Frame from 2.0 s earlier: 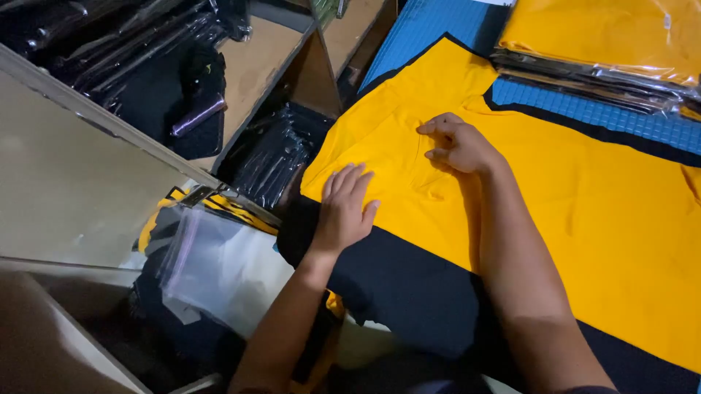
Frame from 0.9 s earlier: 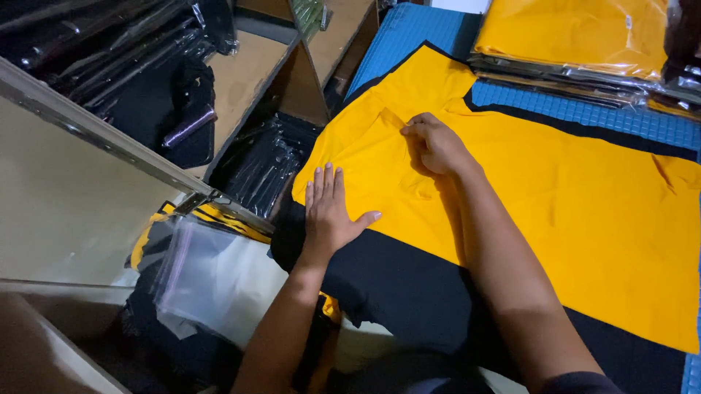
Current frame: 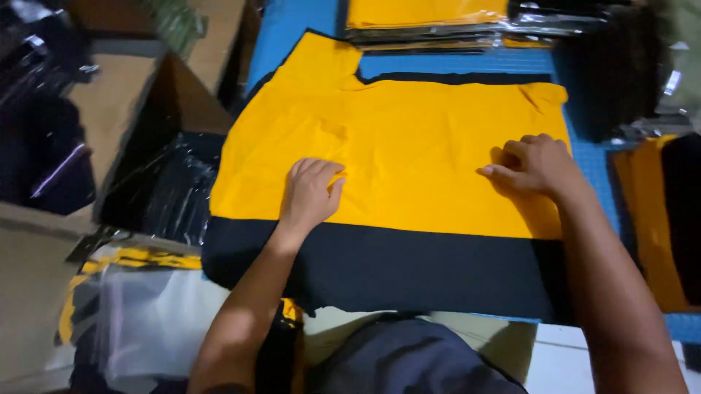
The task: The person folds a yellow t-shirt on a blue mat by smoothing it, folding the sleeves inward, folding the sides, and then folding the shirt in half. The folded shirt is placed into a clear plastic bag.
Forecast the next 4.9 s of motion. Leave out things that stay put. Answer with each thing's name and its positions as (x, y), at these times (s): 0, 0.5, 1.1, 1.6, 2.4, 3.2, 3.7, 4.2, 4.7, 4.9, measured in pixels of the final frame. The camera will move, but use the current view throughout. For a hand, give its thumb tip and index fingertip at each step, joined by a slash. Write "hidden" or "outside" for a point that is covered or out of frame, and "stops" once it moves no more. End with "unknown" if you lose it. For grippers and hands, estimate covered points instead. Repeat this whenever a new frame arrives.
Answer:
yellow t-shirt: (383, 148) (391, 148) (395, 145) (391, 145) (390, 151) (391, 162) (396, 161) stops
left hand: (344, 180)/(344, 169) (386, 168)/(368, 169) (383, 162)/(361, 169) (401, 176)/(393, 162) (404, 220)/(413, 177) (313, 197)/(285, 175) (316, 199)/(275, 171) (295, 197)/(267, 174) (304, 205)/(264, 176) (301, 203)/(265, 179)
right hand: (483, 169)/(508, 165) (535, 182)/(543, 174) (543, 169)/(547, 168) (551, 146)/(560, 148) (483, 226)/(506, 176) (357, 166)/(350, 139) (304, 125)/(284, 121) (315, 135)/(290, 118) (290, 124)/(281, 97) (289, 122)/(285, 113)

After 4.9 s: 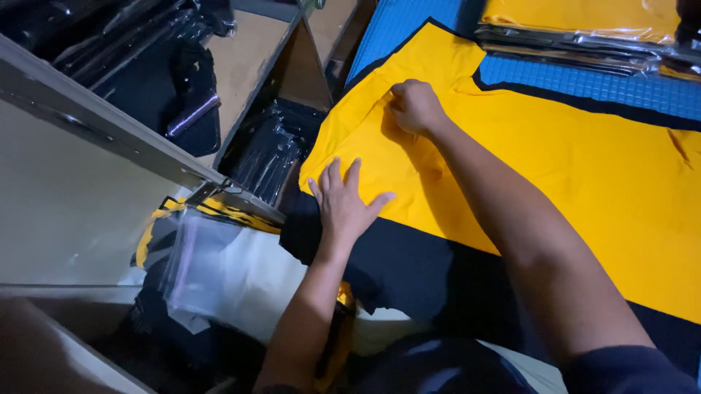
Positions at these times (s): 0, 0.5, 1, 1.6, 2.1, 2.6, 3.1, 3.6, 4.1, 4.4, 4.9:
left hand: (391, 194)/(360, 162) (321, 177)/(314, 162) (323, 188)/(322, 182) (345, 192)/(321, 181) (349, 193)/(320, 182) (369, 198)/(353, 176) (385, 211)/(352, 179) (376, 205)/(322, 176) (404, 201)/(388, 169) (443, 207)/(439, 175) (468, 225)/(464, 185)
right hand: (392, 109)/(389, 99) (426, 188)/(430, 191) (435, 212)/(430, 211) (436, 216)/(437, 217) (434, 223)/(442, 225) (404, 207)/(398, 184) (370, 199)/(366, 168) (424, 184)/(438, 137) (417, 214)/(422, 165) (454, 234)/(460, 187) (641, 249)/(668, 204)

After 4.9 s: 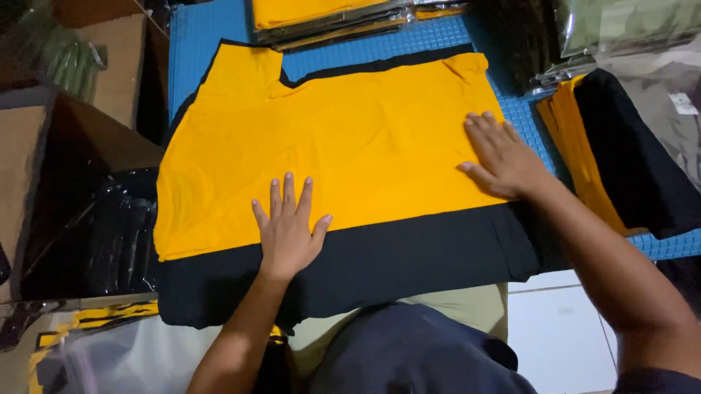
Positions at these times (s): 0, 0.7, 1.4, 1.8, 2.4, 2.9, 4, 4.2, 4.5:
yellow t-shirt: (329, 151) (336, 141) (337, 144) (336, 146) (329, 150) (335, 153) (340, 159) stops
left hand: (327, 214)/(310, 181) (401, 183)/(389, 143) (402, 180)/(391, 145) (400, 180)/(390, 145) (401, 181)/(388, 146) (337, 231)/(321, 186) (239, 99)/(234, 88) (221, 95)/(211, 86) (215, 96)/(198, 88)
right hand: (461, 167)/(464, 123) (483, 52)/(484, 40) (463, 35)/(466, 36) (431, 95)/(436, 67) (441, 106)/(454, 71) (418, 223)/(401, 180) (350, 114)/(342, 86) (324, 104)/(323, 85) (310, 101)/(315, 91)

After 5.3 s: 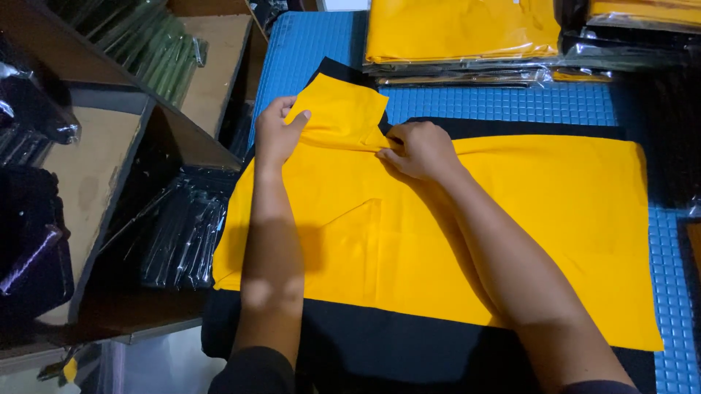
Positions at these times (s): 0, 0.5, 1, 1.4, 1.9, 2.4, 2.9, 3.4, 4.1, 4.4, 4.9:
yellow t-shirt: (422, 219) (423, 219) (418, 219) (420, 218) (420, 219) (416, 221) (419, 222) (429, 233) (433, 246) stops
left hand: (304, 112)/(297, 102) (306, 114)/(318, 107) (319, 119)/(315, 100) (318, 120)/(313, 100) (291, 105)/(297, 85) (341, 142)/(369, 104) (333, 146)/(342, 133) (321, 153)/(315, 150) (299, 222)/(309, 205) (287, 223)/(293, 212) (283, 250)/(287, 241)
right hand: (383, 153)/(388, 141) (364, 153)/(362, 144) (365, 135)/(373, 135) (363, 135)/(365, 116) (379, 152)/(388, 126) (379, 154)/(355, 131) (405, 159)/(403, 138) (588, 172)/(588, 161) (639, 226)/(640, 223) (656, 234)/(653, 212) (637, 254)/(648, 225)

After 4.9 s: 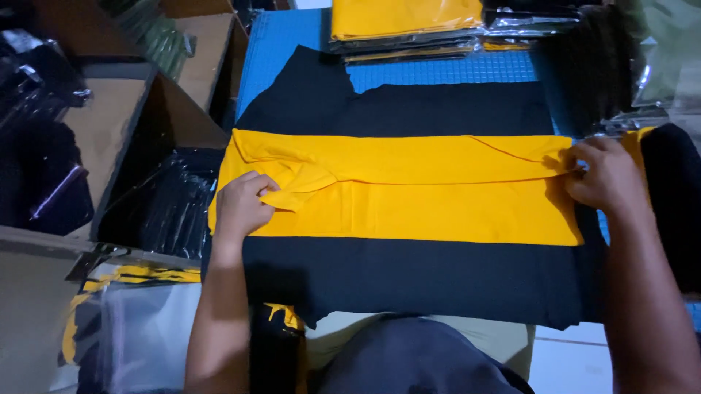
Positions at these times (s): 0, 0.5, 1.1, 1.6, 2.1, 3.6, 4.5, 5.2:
left hand: (272, 197)/(275, 190) (285, 195)/(294, 188) (245, 220)/(260, 216) (250, 220)/(261, 216) (233, 148)/(237, 137) (214, 151)/(220, 137) (245, 167)/(239, 154) (239, 151)/(234, 136)
right hand: (563, 179)/(569, 156) (378, 220)/(380, 174) (330, 184)/(327, 190) (336, 206)/(333, 203) (284, 241)/(289, 231) (282, 248)/(284, 239) (285, 251)/(285, 237) (284, 254)/(289, 239)

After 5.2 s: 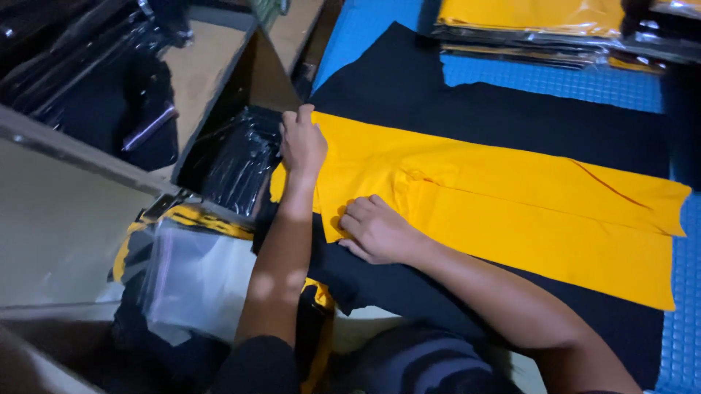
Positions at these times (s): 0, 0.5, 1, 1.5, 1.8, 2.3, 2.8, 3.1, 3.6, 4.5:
left hand: (314, 125)/(312, 109) (407, 185)/(418, 169) (408, 190)/(424, 175) (427, 176)/(435, 181) (416, 178)/(422, 172) (408, 188)/(412, 183) (406, 187)/(408, 183) (404, 185)/(406, 180) (484, 199)/(491, 168) (321, 131)/(309, 127)
right hand: (339, 240)/(345, 226) (474, 187)/(479, 179) (484, 199)/(487, 190) (620, 211)/(630, 209) (659, 241)/(662, 224) (655, 247)/(664, 236) (658, 252)/(665, 245) (668, 263)/(670, 249) (560, 213)/(570, 174) (391, 218)/(394, 183)

